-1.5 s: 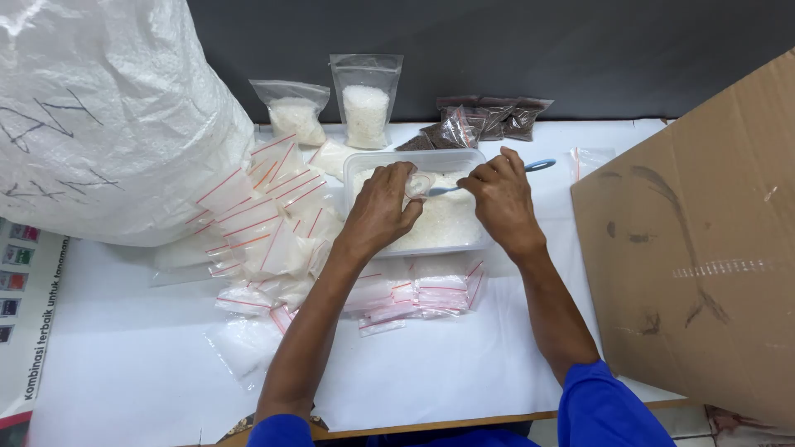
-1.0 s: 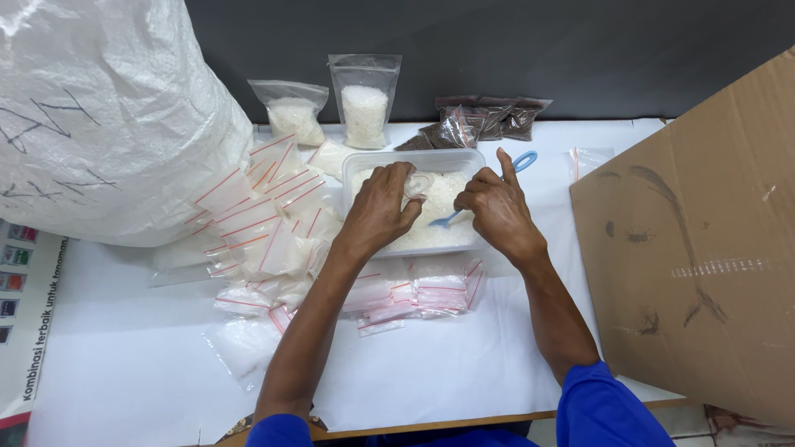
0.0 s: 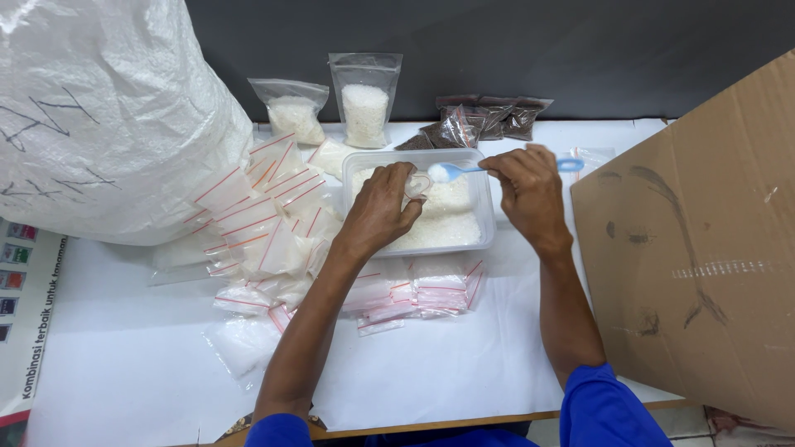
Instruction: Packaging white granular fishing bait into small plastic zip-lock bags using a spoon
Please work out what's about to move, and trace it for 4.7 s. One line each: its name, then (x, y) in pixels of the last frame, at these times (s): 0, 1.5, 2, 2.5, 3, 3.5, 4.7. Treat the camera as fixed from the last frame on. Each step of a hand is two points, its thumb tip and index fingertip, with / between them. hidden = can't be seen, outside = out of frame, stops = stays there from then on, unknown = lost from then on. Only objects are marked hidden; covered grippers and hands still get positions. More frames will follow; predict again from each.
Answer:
blue plastic spoon: (506, 169) (468, 194) stops
small clear zip-lock bag: (415, 187) (421, 197) (434, 195) (427, 183) (431, 191) stops
left hand: (416, 201)/(413, 170) (422, 205)/(420, 174) (441, 225)/(428, 187) (435, 202)/(427, 183) (429, 191)/(430, 189) (423, 184)/(426, 183) (421, 183)/(426, 179)
right hand: (493, 167)/(482, 167) (427, 199)/(419, 196) (465, 181)/(456, 182) (434, 201)/(433, 185) (445, 184)/(443, 181) stops

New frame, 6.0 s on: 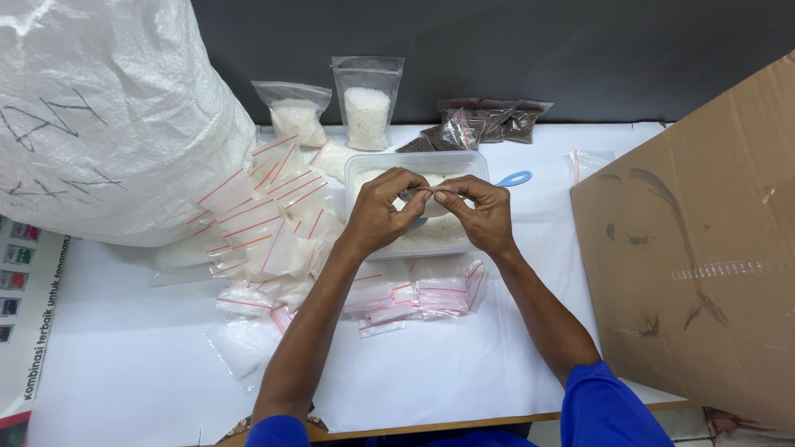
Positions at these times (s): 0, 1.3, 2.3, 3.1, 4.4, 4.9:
small clear zip-lock bag: (429, 200) (299, 255) hidden hidden hidden hidden
left hand: (429, 193)/(429, 190) (282, 241)/(280, 237) (213, 286)/(192, 267) (432, 326)/(430, 314) (434, 294)/(429, 294) (436, 307)/(435, 307)
right hand: (437, 193)/(436, 189) (315, 233)/(309, 226) (346, 288)/(340, 275) (459, 325)/(457, 319) (464, 302)/(466, 293) (457, 303)/(474, 283)

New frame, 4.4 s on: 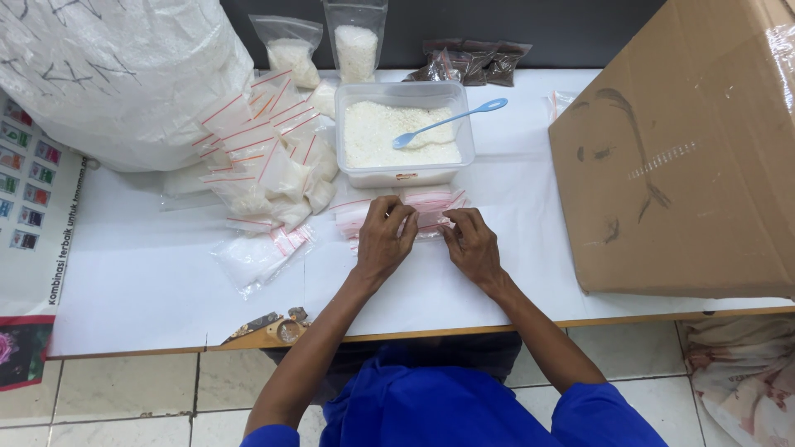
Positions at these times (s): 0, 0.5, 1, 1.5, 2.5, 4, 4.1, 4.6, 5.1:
small clear zip-lock bag: hidden (428, 214) (413, 189) (416, 220) (424, 106) (419, 89) (417, 88) (416, 87) (420, 94)
left hand: (415, 212)/(411, 214) (416, 221)/(416, 221) (394, 195)/(395, 196) (398, 219)/(398, 218) (420, 115)/(420, 97) (410, 95)/(414, 73) (406, 93)/(412, 72) (399, 93)/(407, 78) (422, 124)/(424, 60)
right hand: (444, 225)/(446, 216) (438, 225)/(452, 205) (434, 207)/(441, 190) (435, 214)/(432, 206) (436, 100)/(443, 76) (425, 92)/(430, 84) (420, 93)/(424, 86) (416, 101)/(420, 84) (432, 95)/(426, 78)

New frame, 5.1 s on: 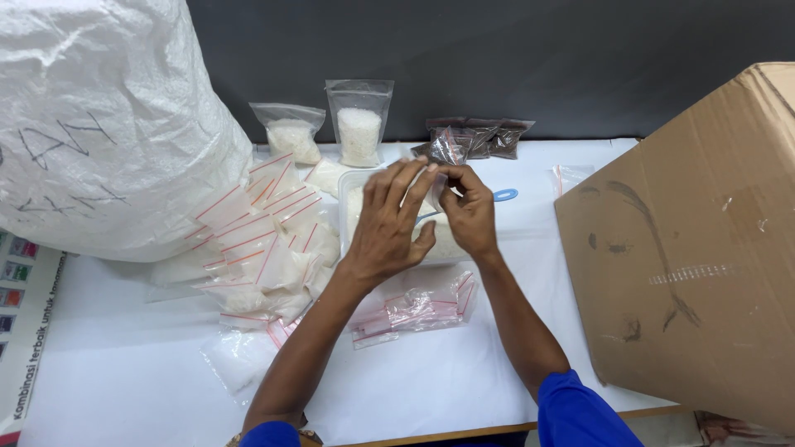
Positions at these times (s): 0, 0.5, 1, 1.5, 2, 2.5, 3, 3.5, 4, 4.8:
small clear zip-lock bag: (430, 189) (423, 197) (423, 196) (421, 186) (417, 192) (421, 201) (420, 199) (424, 205) (421, 196) (419, 200)
left hand: (432, 220)/(437, 166) (429, 218)/(427, 164) (434, 223)/(427, 163) (400, 181)/(393, 172) (431, 226)/(412, 154) (426, 220)/(426, 167) (425, 216)/(422, 176) (432, 221)/(431, 182) (424, 212)/(418, 175) (422, 215)/(420, 179)
right hand: (441, 185)/(435, 169) (428, 193)/(430, 164) (425, 198)/(431, 166) (446, 186)/(448, 158) (433, 190)/(433, 178) (424, 197)/(426, 188) (428, 194)/(429, 179) (433, 194)/(429, 179) (421, 221)/(425, 204) (410, 215)/(408, 217)

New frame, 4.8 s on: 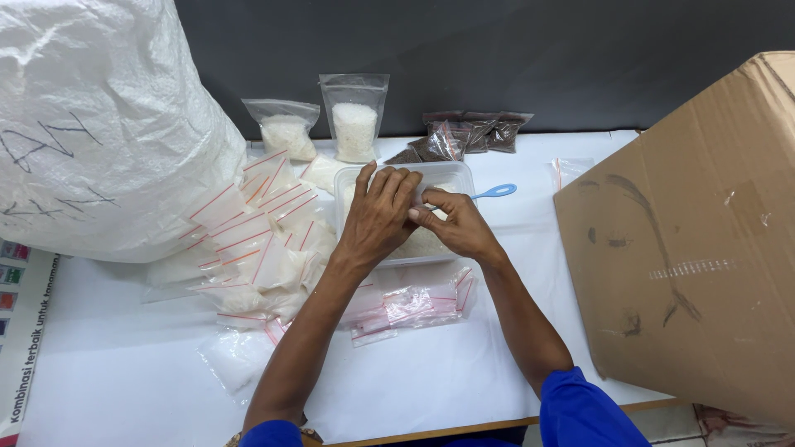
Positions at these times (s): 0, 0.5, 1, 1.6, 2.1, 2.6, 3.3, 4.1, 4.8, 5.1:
blue plastic spoon: (456, 202) (456, 202) (458, 203) (456, 194) (440, 211) (425, 223) (446, 208) (477, 189) (463, 185) (458, 189)
small clear zip-lock bag: (417, 196) (415, 195) (408, 185) (399, 179) (394, 176) (393, 175) (393, 174) (402, 181) (406, 185) (406, 186)
left hand: (420, 210)/(418, 174) (427, 214)/(417, 170) (423, 203)/(404, 164) (419, 192)/(393, 157) (414, 187)/(387, 153) (415, 188)/(386, 152) (413, 185)/(384, 151) (424, 198)/(399, 156) (422, 203)/(404, 161) (423, 203)/(403, 162)
right hand: (409, 212)/(406, 213) (410, 209)/(402, 210) (449, 199)/(440, 188) (442, 199)/(437, 202) (423, 216)/(421, 227) (415, 231)/(407, 240) (435, 214)/(425, 223) (467, 192)/(449, 196) (446, 193)/(437, 196) (442, 196)/(435, 205)

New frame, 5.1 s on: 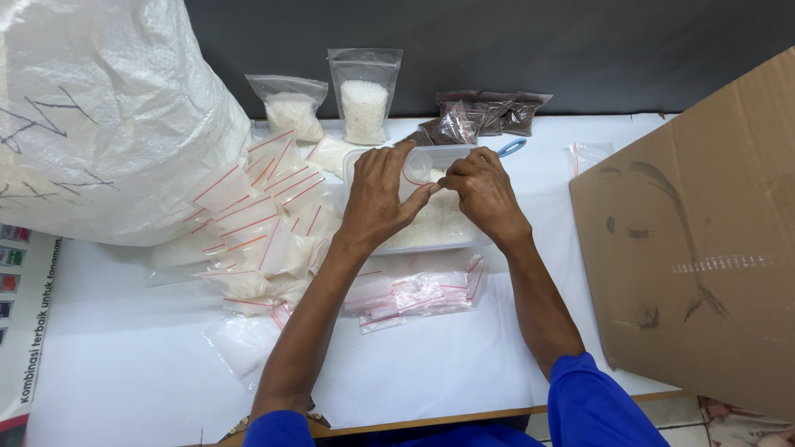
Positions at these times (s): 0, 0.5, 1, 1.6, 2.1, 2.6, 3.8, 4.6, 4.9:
blue plastic spoon: (470, 173) (472, 180) (510, 165) (485, 162) (477, 173) (468, 185) (481, 171) (460, 185) (465, 183)
small clear zip-lock bag: (416, 169) (416, 170) (419, 179) (417, 183) stops
left hand: (434, 187)/(414, 143) (433, 189)/(415, 146) (433, 199)/(421, 158) (432, 203)/(421, 167) (426, 198)/(414, 162) (426, 199)/(412, 165) stops
right hand: (452, 179)/(445, 189) (456, 187)/(450, 198) (492, 167)/(481, 171) (469, 168)/(457, 171) (461, 179)/(447, 183) (450, 193)/(445, 204) (467, 171)/(453, 176) (452, 194)/(441, 207) (458, 188)/(446, 201)

